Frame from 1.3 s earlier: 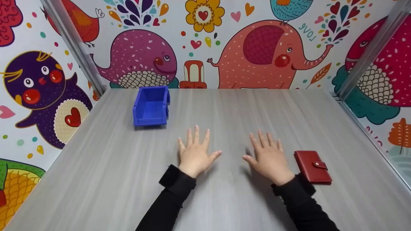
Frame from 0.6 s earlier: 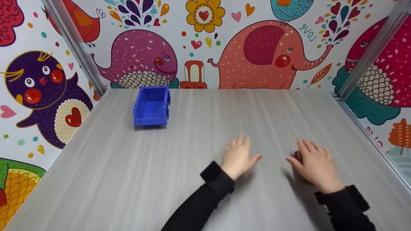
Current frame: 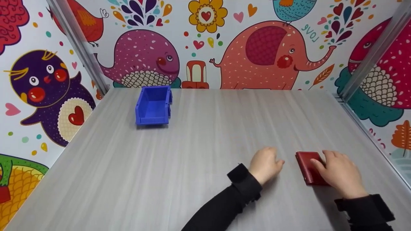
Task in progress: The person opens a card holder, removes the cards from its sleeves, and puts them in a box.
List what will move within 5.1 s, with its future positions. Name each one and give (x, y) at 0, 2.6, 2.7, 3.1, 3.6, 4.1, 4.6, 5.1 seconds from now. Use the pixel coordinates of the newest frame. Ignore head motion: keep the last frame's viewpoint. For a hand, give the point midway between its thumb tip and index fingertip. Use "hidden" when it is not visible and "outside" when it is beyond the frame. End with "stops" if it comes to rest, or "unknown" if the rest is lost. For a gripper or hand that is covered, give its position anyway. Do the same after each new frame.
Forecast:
red leather card holder: (311, 168) (313, 170) (314, 170) (313, 169) (304, 165) (279, 151) (254, 145) (240, 143)
right hand: (317, 161) (318, 172) (317, 173) (317, 173) (309, 169) (284, 155) (259, 150) (246, 149)

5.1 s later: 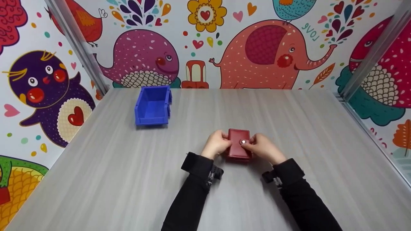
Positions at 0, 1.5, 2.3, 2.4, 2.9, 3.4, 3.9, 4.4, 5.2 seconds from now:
red leather card holder: (239, 144) (231, 147) stops
left hand: (229, 144) (220, 149) stops
right hand: (246, 150) (238, 153) (238, 152) (238, 152) (240, 145) (235, 146) stops

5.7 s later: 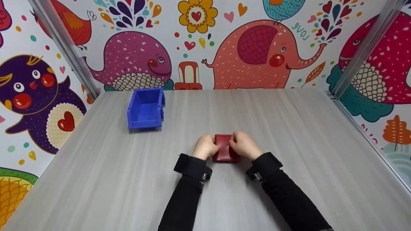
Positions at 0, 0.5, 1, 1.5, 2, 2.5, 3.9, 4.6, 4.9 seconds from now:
left hand: (215, 150) (215, 150) (215, 150) (215, 150) (216, 151) (216, 151) (223, 146) (233, 154) (235, 155)
right hand: (232, 145) (236, 144) (242, 144) (249, 146) (250, 147) stops

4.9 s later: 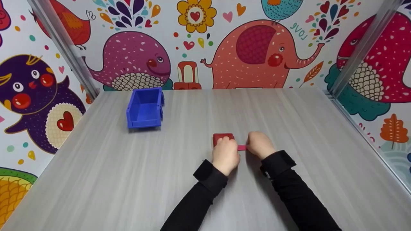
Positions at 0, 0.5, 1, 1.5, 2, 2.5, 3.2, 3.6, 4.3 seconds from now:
red leather card holder: (224, 141) (224, 141) (223, 141) (223, 140) (225, 141) (227, 148) (223, 148) (219, 148) (215, 148)
left hand: (234, 154) (235, 153) (234, 152) (234, 152) (232, 149) (223, 145) (209, 145) (201, 144) (193, 148)

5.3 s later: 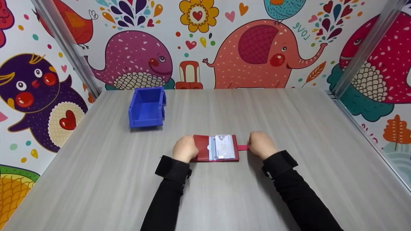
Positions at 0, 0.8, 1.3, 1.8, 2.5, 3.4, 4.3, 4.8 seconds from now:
left hand: (193, 150) (193, 150) (193, 151) (193, 151) (193, 151) (194, 148) (206, 141) (212, 145)
right hand: (251, 148) (251, 148) (241, 143) (232, 147) (228, 152) stops

